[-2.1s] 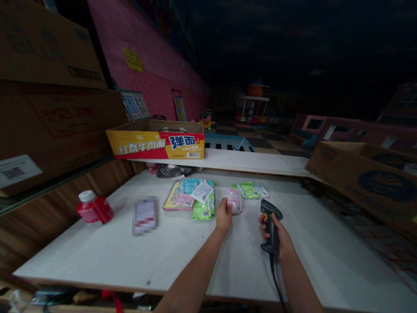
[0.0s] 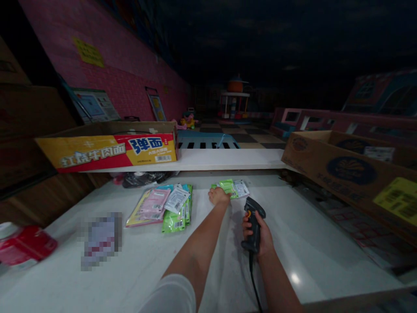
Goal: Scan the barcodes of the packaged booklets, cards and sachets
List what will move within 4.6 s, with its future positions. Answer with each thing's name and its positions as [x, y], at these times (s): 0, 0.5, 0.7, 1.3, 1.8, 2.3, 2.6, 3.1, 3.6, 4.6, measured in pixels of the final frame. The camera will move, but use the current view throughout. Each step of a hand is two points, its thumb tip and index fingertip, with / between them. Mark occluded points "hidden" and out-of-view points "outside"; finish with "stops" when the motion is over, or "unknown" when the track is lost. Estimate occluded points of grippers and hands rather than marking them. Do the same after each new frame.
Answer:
black handheld barcode scanner: [253, 223] [253, 224] [252, 226] [246, 243] [245, 225] [251, 224] [251, 223] [250, 221] stops
green sachet: [226, 186] [215, 203] [211, 203] [211, 202] [213, 202] [216, 204] [176, 191] [167, 197] stops
white sachet: [239, 188] [239, 188] [239, 188] [239, 188] [239, 188] [239, 188] [239, 188] [239, 188] [227, 190] [219, 205]
left hand: [230, 194]/[221, 192] [211, 209]/[211, 209] [209, 210]/[208, 211] [207, 211]/[208, 211] [209, 211]/[210, 211] [206, 209]/[208, 206] [167, 196]/[168, 194] [159, 197]/[155, 193] [218, 193]/[219, 192] [212, 205]/[210, 206]
right hand: [253, 211]/[247, 215] [253, 212]/[248, 215] [249, 214]/[246, 219] [235, 232]/[240, 239] [239, 213]/[237, 219] [249, 212]/[244, 215] [249, 212]/[245, 215] [249, 210]/[245, 213] stops

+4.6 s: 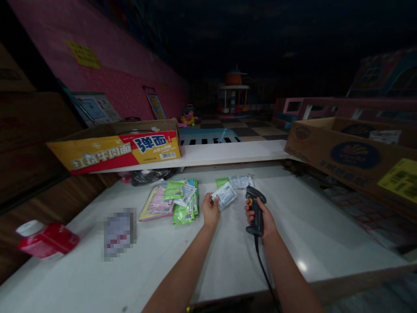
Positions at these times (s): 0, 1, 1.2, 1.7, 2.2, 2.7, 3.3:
white sachet: [225, 196] [224, 198] [224, 197] [211, 190] [164, 195] stops
left hand: [218, 197]/[216, 198] [218, 198]/[217, 198] [218, 198]/[217, 198] [203, 195]/[202, 195] [155, 200]/[150, 199] [191, 229]/[193, 213] [190, 220]/[190, 217]
right hand: [255, 197]/[249, 202] [244, 200]/[244, 206] [251, 200]/[248, 205] [258, 202]/[254, 205] stops

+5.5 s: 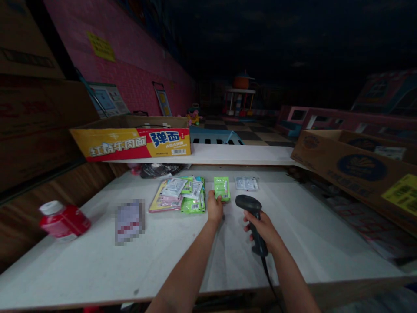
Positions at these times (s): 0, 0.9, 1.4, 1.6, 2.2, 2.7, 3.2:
black handheld barcode scanner: [254, 221] [260, 212] [260, 213] [260, 212] [261, 210] [264, 208] [264, 208]
green sachet: [222, 188] [218, 187] [177, 185] [178, 184] [174, 184] stops
left hand: [221, 196]/[218, 193] [209, 193]/[209, 191] [166, 189]/[163, 186] [170, 186]/[166, 182] [237, 192]/[241, 187] [255, 193]/[256, 187] [239, 195]/[235, 184]
right hand: [243, 211]/[246, 215] [259, 202]/[255, 205] [259, 203]/[255, 205] [259, 203]/[254, 205] [263, 200]/[257, 201] [270, 200]/[262, 200] [269, 200]/[262, 200]

